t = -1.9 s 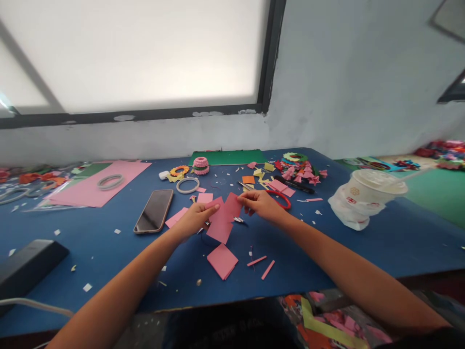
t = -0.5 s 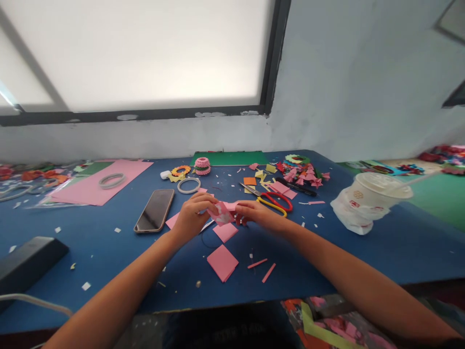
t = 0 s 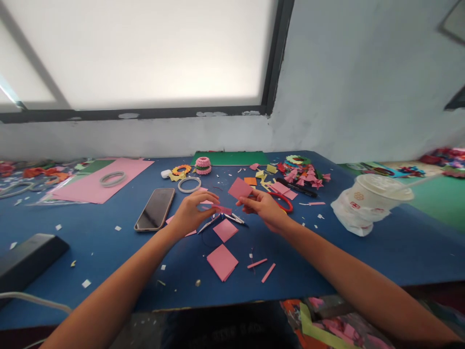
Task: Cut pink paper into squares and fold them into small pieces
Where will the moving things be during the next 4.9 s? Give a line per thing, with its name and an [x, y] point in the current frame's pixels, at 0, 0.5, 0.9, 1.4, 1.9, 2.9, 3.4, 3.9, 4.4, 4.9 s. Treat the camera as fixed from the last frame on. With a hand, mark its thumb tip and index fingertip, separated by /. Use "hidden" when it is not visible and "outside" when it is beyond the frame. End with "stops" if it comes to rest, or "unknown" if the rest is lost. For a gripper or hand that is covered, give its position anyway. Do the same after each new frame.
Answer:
pink paper square: [240, 190] [237, 193] [229, 206] [226, 210] [226, 209] [231, 204] [244, 202] stops
pink paper square with white patches: [223, 208] [221, 215] [220, 212] [223, 213] [224, 212] [223, 209] [218, 203] [223, 194] [228, 187] [228, 187]
pink paper square: [222, 262] [222, 262] [222, 262] [222, 262] [222, 262] [222, 262] [222, 262] [222, 262] [222, 262] [221, 239]
left hand: [220, 208]/[219, 205] [222, 217]/[221, 218] [228, 216]/[227, 209] [226, 214]/[230, 207] [225, 207]/[227, 210] [223, 209]/[221, 207] [218, 203]/[215, 198] [227, 184]/[229, 184] [228, 224]/[232, 214] [216, 243]/[228, 239]
right hand: [239, 198]/[239, 198] [238, 199]/[239, 204] [232, 215]/[238, 215] [231, 213]/[232, 214] [232, 213]/[233, 213] [237, 205]/[238, 209] [229, 223]/[233, 219] [220, 240]/[226, 223] [224, 229]/[224, 222] [223, 228]/[221, 221]

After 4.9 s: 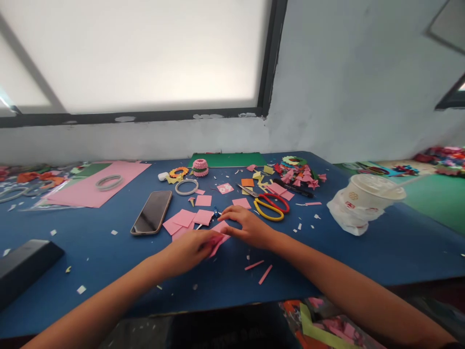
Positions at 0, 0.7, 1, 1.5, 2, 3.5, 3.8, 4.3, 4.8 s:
red and yellow scissors: [264, 202] [264, 202] [264, 202] [260, 201] [250, 212] [235, 226] [232, 229] [227, 229] [225, 232]
pink paper square: [218, 242] [223, 218] [222, 225] [214, 220] [191, 199] [193, 194] [193, 195] [200, 200] [206, 208]
left hand: [213, 246]/[225, 242] [219, 215]/[215, 215] [216, 218]/[218, 217] [207, 210]/[207, 205] [188, 194]/[187, 188] [192, 196]/[194, 194] [192, 199]/[194, 196] [200, 204]/[204, 202] [204, 215]/[208, 212]
right hand: [220, 231]/[217, 224] [226, 215]/[223, 214] [243, 218]/[238, 205] [263, 206]/[266, 201] [262, 209]/[256, 222] [250, 213]/[250, 240] [253, 219]/[246, 245] [243, 219]/[240, 243] [240, 222]/[239, 247]

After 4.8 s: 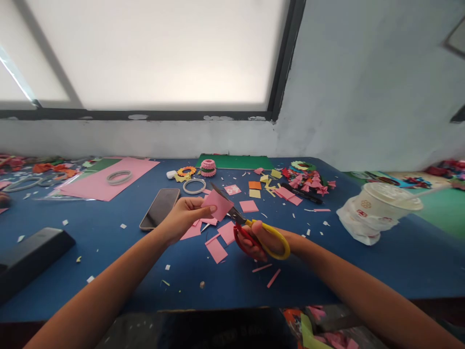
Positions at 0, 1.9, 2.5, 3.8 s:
red and yellow scissors: [246, 226] [260, 201] [263, 199] [271, 210]
pink paper square: [227, 233] [227, 233] [236, 233] [218, 211]
right hand: [253, 221]/[249, 246] [264, 197]/[258, 217] [256, 195]/[258, 212] [269, 219]/[278, 221]

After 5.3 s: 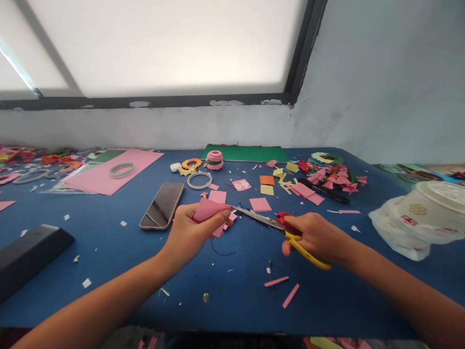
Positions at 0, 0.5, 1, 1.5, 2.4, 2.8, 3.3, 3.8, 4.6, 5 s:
pink paper square: [211, 210] [211, 210] [211, 210] [219, 216] [202, 272] stops
pink paper square: hidden hidden hidden hidden [197, 194] [204, 190] [210, 210] stops
pink paper square: hidden hidden hidden hidden [196, 227] [196, 227] [196, 227] [196, 227] [188, 248] [188, 256]
pink paper square: hidden hidden hidden hidden [182, 218] [182, 218] [182, 218] [188, 214] [202, 229] [204, 229]
left hand: [230, 211]/[231, 217] [230, 211]/[230, 217] [229, 213]/[230, 215] [236, 220]/[238, 224] [197, 198]/[200, 201] [206, 195]/[206, 196] [186, 222]/[194, 204] [195, 203]/[195, 203] [204, 230]/[200, 218] [207, 234]/[199, 221]
right hand: [275, 240]/[293, 243] [273, 241]/[293, 242] [275, 240]/[290, 248] [279, 233]/[291, 239] [276, 231]/[288, 232] [275, 234]/[286, 235] [275, 237]/[283, 235] [275, 237]/[282, 236] stops

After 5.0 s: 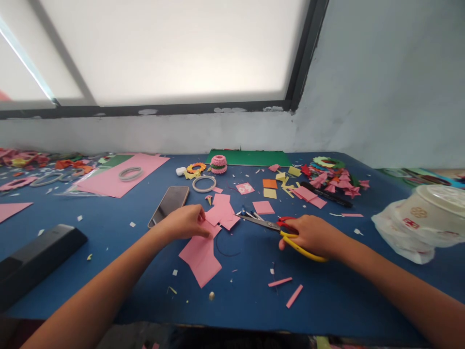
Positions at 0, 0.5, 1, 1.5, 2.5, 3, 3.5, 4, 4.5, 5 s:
red and yellow scissors: [280, 229] [281, 229] [287, 221] [287, 222] [288, 218] [288, 218] [289, 219] [286, 220] stops
pink paper square: [210, 229] [211, 211] [222, 204] [223, 205] [232, 216] [234, 216] [234, 217] [234, 219] stops
left hand: [213, 235]/[205, 222] [213, 220]/[210, 211] [231, 212]/[230, 213] [227, 212]/[223, 233] [239, 221]/[243, 231] [241, 223]/[245, 236] [239, 223]/[246, 234] [239, 226]/[247, 229] [243, 219]/[245, 226] [242, 220]/[244, 228]
right hand: [278, 239]/[286, 241] [279, 237]/[287, 237] [277, 232]/[297, 230] [278, 235]/[302, 230] [280, 231]/[302, 225] [279, 235]/[302, 225] [280, 231]/[303, 226] [279, 233]/[300, 226] stops

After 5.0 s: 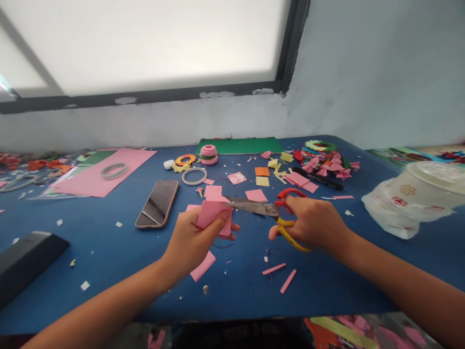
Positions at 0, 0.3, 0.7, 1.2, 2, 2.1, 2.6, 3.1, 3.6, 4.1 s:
pink paper square: [216, 216] [216, 216] [217, 218] [217, 218] [219, 219] [219, 220] [221, 223] [225, 227] [227, 229] [229, 230]
left hand: [230, 213]/[232, 221] [230, 213]/[233, 221] [230, 215]/[234, 223] [230, 213]/[235, 222] [231, 217]/[237, 231] [231, 217]/[237, 232] [233, 220]/[238, 234] [236, 226]/[241, 242] [238, 229]/[242, 247] [238, 231]/[245, 246]

